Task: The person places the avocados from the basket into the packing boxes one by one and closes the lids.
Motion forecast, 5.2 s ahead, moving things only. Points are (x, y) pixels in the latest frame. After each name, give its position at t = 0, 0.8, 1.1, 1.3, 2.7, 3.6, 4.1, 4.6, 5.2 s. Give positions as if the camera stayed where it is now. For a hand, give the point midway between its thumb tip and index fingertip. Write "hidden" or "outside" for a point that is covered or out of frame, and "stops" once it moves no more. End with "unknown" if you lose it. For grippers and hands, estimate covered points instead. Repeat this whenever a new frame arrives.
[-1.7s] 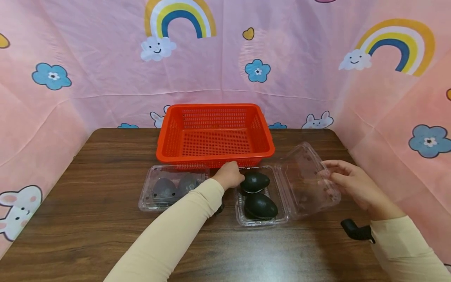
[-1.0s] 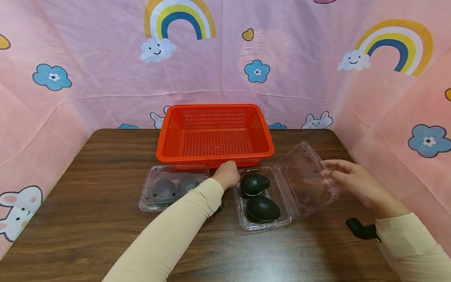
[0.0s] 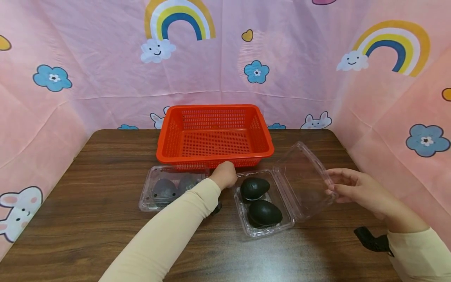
clear plastic clamshell box with two avocados: (283, 195) (278, 197) (275, 197) (275, 198) (269, 198) (268, 198) (267, 196) (267, 192) (265, 189)
left hand: (225, 179) (223, 186) (222, 189) (222, 190) (223, 196) (225, 206) (228, 205) (231, 204) (233, 206)
right hand: (320, 178) (311, 177) (305, 177) (302, 177) (291, 178) (289, 185) (286, 186) (285, 189) (284, 191)

